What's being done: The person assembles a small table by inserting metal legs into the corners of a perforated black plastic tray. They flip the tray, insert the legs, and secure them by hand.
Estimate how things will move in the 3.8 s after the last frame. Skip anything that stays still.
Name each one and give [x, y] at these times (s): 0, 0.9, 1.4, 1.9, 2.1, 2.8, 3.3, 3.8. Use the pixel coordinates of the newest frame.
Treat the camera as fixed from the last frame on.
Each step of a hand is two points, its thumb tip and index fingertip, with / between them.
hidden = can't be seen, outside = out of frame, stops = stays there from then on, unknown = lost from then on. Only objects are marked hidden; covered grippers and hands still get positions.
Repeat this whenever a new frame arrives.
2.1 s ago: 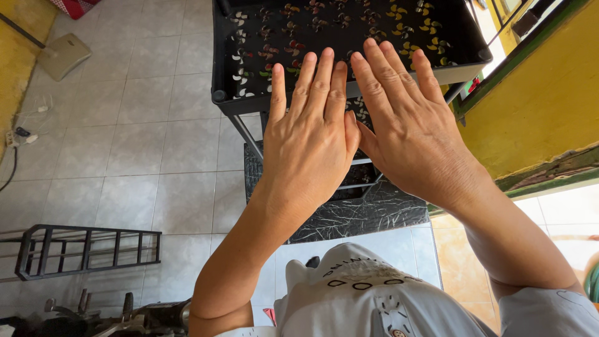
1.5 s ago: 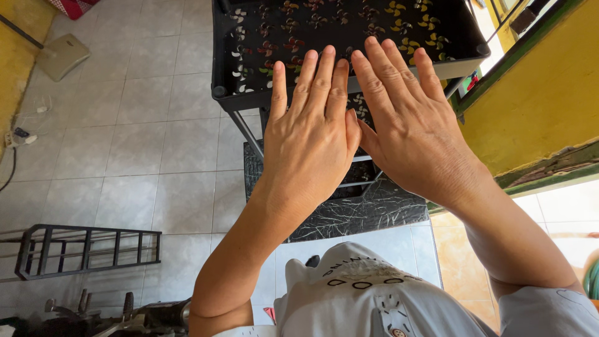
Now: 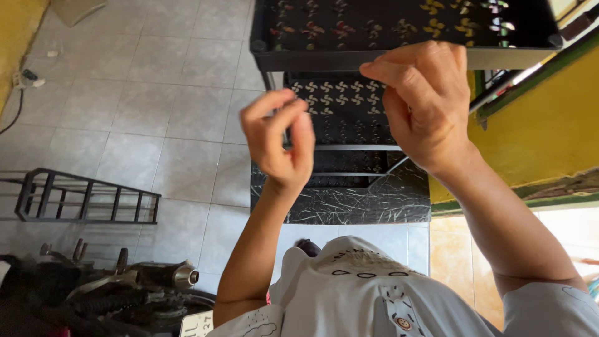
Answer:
black perforated plastic tray: [402, 21] [398, 24] [392, 27] [391, 31] [394, 32] [398, 35] [398, 35] [394, 53]
dark metal tube leg: [269, 82] [271, 85] hidden hidden hidden [265, 132] stops
left hand: [302, 108]/[299, 101] [275, 97]/[283, 84] [270, 111]/[276, 105] [265, 108]/[276, 98] [258, 105]/[273, 98] [243, 66]/[254, 73] [266, 24]/[266, 2] [274, 25]/[271, 9]
right hand: [391, 79]/[369, 68] [278, 102]/[250, 59] [281, 107]/[247, 98] [278, 105]/[254, 96] [283, 109]/[258, 96] [280, 99]/[259, 72] [282, 31]/[269, 6] [279, 13]/[261, 0]

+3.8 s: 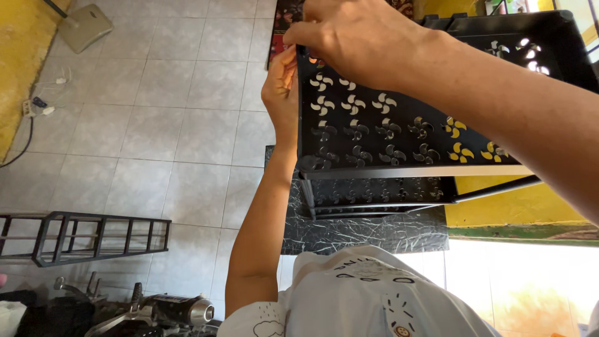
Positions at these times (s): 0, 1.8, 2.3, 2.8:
black perforated plastic tray: [440, 98] hidden [421, 76] [420, 80]
dark metal tube leg: [496, 189] [496, 189] [496, 189] [503, 165]
left hand: [305, 61]/[301, 44] [244, 76]/[246, 64] [457, 173]/[457, 159] [536, 160]/[533, 146]

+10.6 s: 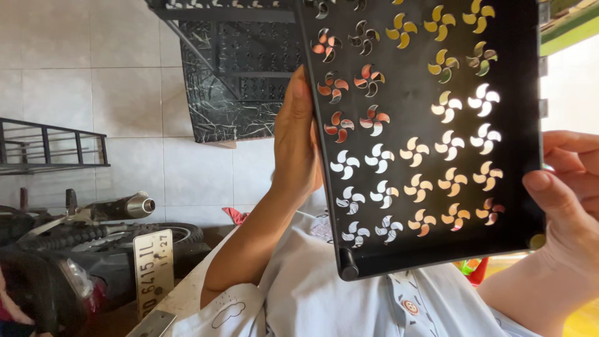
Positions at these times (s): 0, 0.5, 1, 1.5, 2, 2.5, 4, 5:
black perforated plastic tray: [416, 108] outside outside [460, 4] [405, 48] [389, 60] [360, 70] [360, 70]
left hand: [293, 87]/[327, 57] [349, 68]/[370, 49] [393, 56]/[391, 45] [369, 66]/[365, 64] [362, 91]/[350, 81] [358, 99]/[345, 92] [368, 83]/[363, 78] [353, 45]/[346, 38]
right hand: [529, 174]/[537, 152] [512, 161]/[526, 149] [484, 116]/[488, 107] [444, 92]/[446, 88] [410, 101]/[413, 94] [397, 102]/[400, 95] [371, 82]/[369, 79] [356, 26]/[353, 18]

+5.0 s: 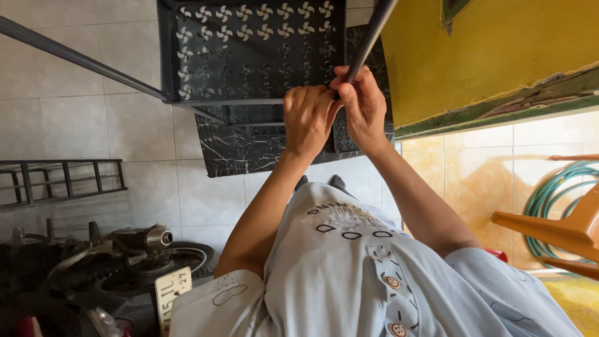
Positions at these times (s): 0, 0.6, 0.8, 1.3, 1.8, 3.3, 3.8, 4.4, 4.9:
dark metal tube leg: [367, 45] [376, 42] [369, 36] [371, 37] outside outside outside outside [184, 20]
dark metal tube leg: [359, 6] [359, 6] [359, 6] [359, 6] [359, 6] outside outside outside [189, 17]
dark metal tube leg: [80, 59] [80, 59] [80, 59] [80, 59] [80, 59] [80, 59] [80, 59] [80, 59] [160, 41]
left hand: [341, 97]/[332, 91] [342, 102]/[333, 104] [344, 104]/[333, 106] [346, 104]/[336, 99] [343, 63]/[336, 49] [349, 2]/outside [348, 5]/outside [252, 70]/[246, 65] [176, 92]/[156, 81]
right hand: [342, 86]/[339, 74] [334, 73]/[342, 96] [337, 74]/[349, 95] [325, 75]/[346, 89] outside outside outside outside [155, 61]/[142, 45]

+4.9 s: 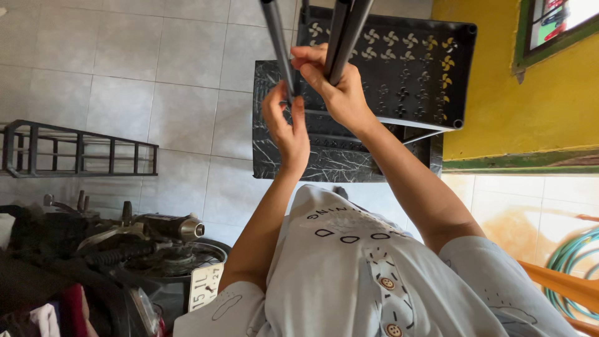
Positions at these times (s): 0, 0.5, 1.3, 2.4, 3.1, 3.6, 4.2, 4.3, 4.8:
dark metal tube leg: [348, 39] [353, 72] [320, 45] [302, 39] [351, 16] outside outside stops
dark metal tube leg: [336, 36] [339, 65] [306, 51] [292, 39] [344, 12] outside outside stops
dark metal tube leg: [279, 49] [289, 47] [293, 38] [284, 44] [332, 13] outside outside stops
dark metal tube leg: [306, 9] [306, 9] [306, 9] [306, 9] [306, 9] [306, 9] outside stops
left hand: [301, 99]/[286, 86] [301, 100]/[291, 85] [298, 108]/[298, 92] [302, 109]/[305, 102] [299, 106]/[298, 89] [298, 52]/[286, 28] [312, 22]/[311, 9] [315, 27]/[311, 11] [310, 34]/[309, 15]
right hand: [304, 70]/[296, 53] [289, 87]/[278, 69] [270, 84]/[292, 96] [275, 88]/[299, 95] [308, 6]/[321, 30] outside outside outside outside/[309, 1]

